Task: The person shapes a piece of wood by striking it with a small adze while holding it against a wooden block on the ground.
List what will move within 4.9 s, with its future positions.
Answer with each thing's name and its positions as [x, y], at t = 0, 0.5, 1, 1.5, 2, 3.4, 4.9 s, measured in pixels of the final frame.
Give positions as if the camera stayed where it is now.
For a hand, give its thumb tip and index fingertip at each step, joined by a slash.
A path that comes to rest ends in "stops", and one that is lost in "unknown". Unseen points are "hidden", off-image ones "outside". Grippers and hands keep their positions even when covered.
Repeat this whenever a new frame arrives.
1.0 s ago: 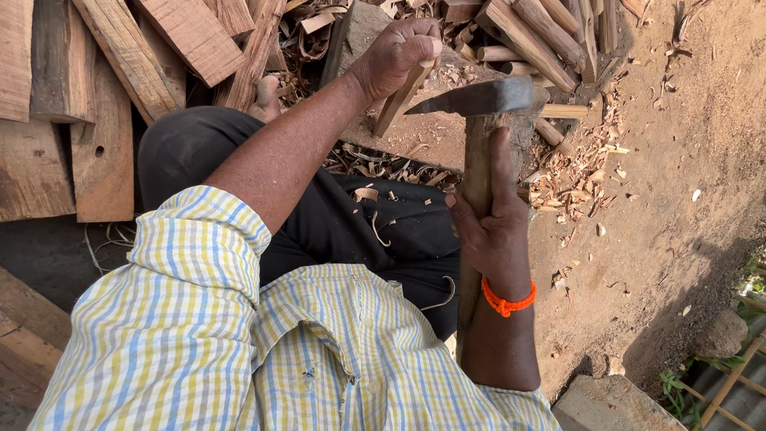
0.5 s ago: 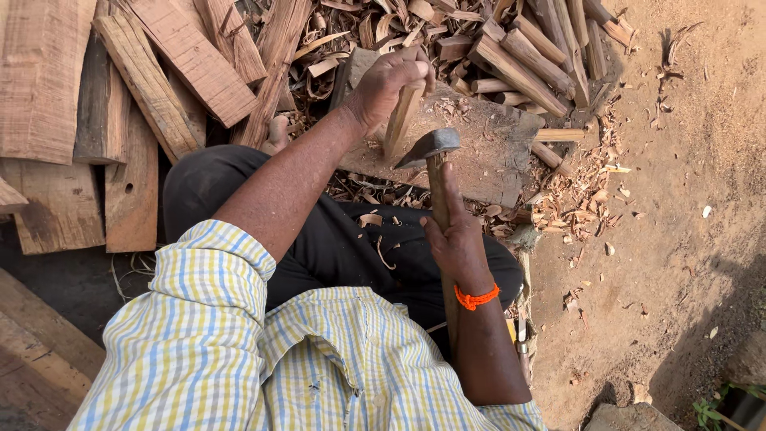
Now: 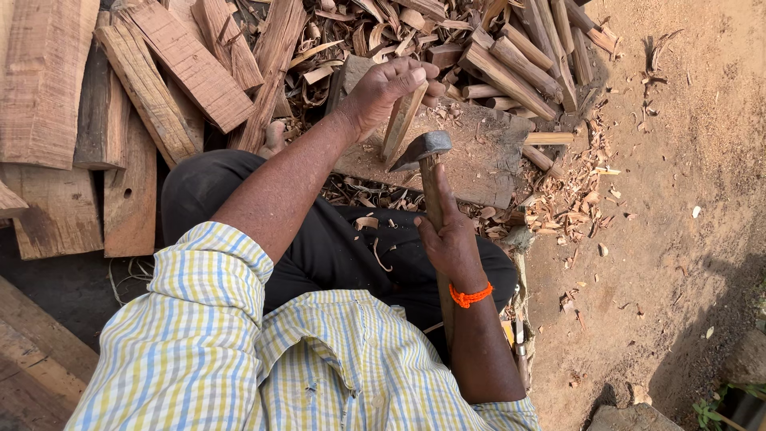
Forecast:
small adze with wooden handle: [432, 198] [432, 193] [433, 191] [432, 216] [431, 198] [505, 146] [440, 184]
short squared wooden stick: [402, 120] [404, 126] [373, 111] [384, 81] [380, 98] [389, 106] [382, 98]
left hand: [419, 73]/[433, 72] [427, 138]/[421, 90] [348, 131]/[379, 88] [404, 59]/[398, 43] [403, 47]/[409, 69] [420, 57]/[421, 80] [401, 35]/[406, 68]
right hand: [417, 222]/[443, 167] [417, 221]/[444, 166] [417, 219]/[450, 162] [435, 300]/[465, 252] [422, 228]/[445, 168] [466, 188]/[521, 122] [424, 205]/[450, 147]

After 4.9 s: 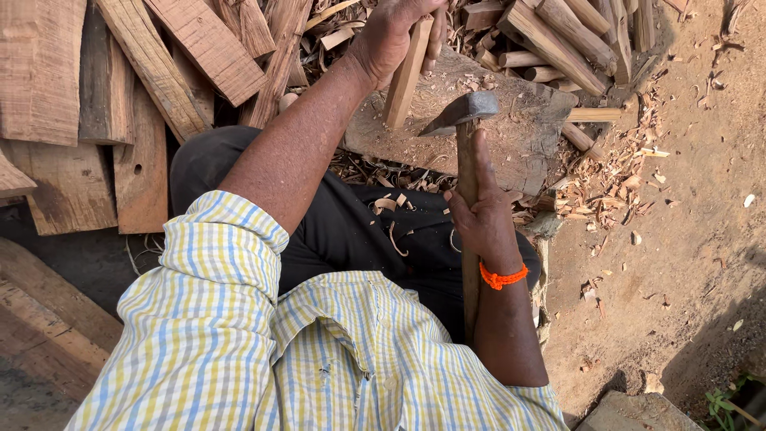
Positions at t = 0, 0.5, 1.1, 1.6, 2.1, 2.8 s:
small adze with wooden handle: [468, 174] [468, 173] [467, 171] [472, 160] [456, 168] [534, 163]
short squared wooden stick: [408, 73] [391, 74] [394, 87] [402, 94] [410, 88] [401, 90]
left hand: outside/[439, 37] outside/[417, 35] [421, 16]/[425, 54] [442, 35]/[437, 63] [442, 21]/[440, 49] [438, 32]/[438, 51]
right hand: [448, 195]/[482, 133] [449, 197]/[485, 136] [452, 205]/[486, 130] [450, 193]/[489, 113] [441, 203]/[463, 125] [485, 201]/[556, 138]

